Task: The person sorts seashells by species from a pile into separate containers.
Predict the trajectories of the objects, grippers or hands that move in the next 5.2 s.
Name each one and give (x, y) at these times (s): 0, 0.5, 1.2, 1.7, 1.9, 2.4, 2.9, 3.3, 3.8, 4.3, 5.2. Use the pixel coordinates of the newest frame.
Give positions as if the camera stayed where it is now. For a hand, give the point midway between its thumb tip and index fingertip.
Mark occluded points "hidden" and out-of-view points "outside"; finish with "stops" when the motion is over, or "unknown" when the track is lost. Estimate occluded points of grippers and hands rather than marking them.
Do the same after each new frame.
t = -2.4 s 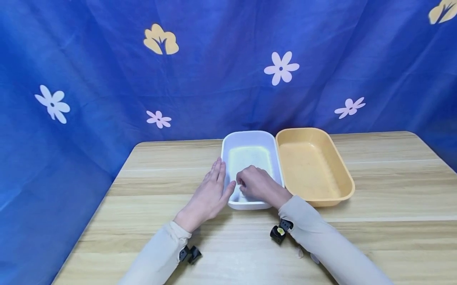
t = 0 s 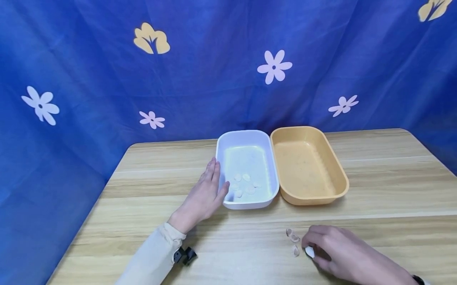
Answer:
white seashell with a dark spot: (310, 252) (311, 211) (304, 186) (301, 173) (298, 175) stops
right hand: (294, 256) (300, 213) (294, 175) (291, 178) (287, 178) (297, 173) (299, 204) (289, 238) (282, 251) stops

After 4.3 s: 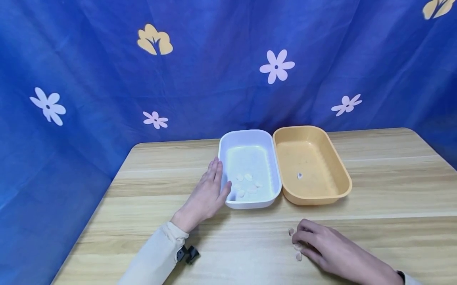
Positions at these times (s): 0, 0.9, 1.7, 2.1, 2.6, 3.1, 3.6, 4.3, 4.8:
brown and white seashell: (297, 246) (299, 245) (313, 206) (323, 178) (321, 171) (309, 173) (304, 182) stops
right hand: (282, 249) (285, 249) (299, 209) (310, 181) (308, 174) (300, 174) (297, 175) (288, 203) (269, 255)

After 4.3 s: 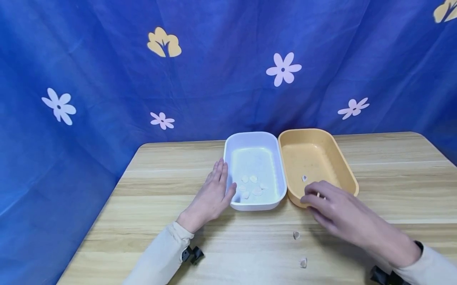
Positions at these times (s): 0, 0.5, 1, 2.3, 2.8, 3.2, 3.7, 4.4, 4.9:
mottled brown seashell: (303, 263) hidden hidden (309, 251) (317, 227) (325, 191) hidden hidden hidden
right hand: (294, 205) (274, 257) (277, 262) (291, 251) (302, 226) (314, 192) (309, 176) (302, 183) (305, 184)

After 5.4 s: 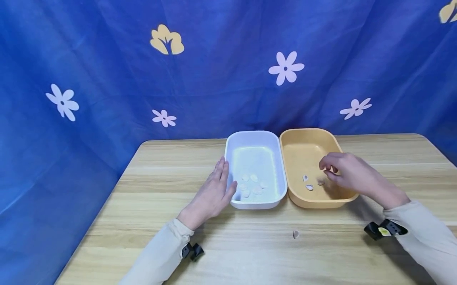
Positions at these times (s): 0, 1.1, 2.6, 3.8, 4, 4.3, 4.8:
small brown seashell: (296, 234) (295, 235) (291, 239) (302, 209) (304, 202) (306, 192) (300, 185)
right hand: (312, 174) (284, 239) (279, 243) (287, 211) (289, 203) (294, 194) (288, 186)

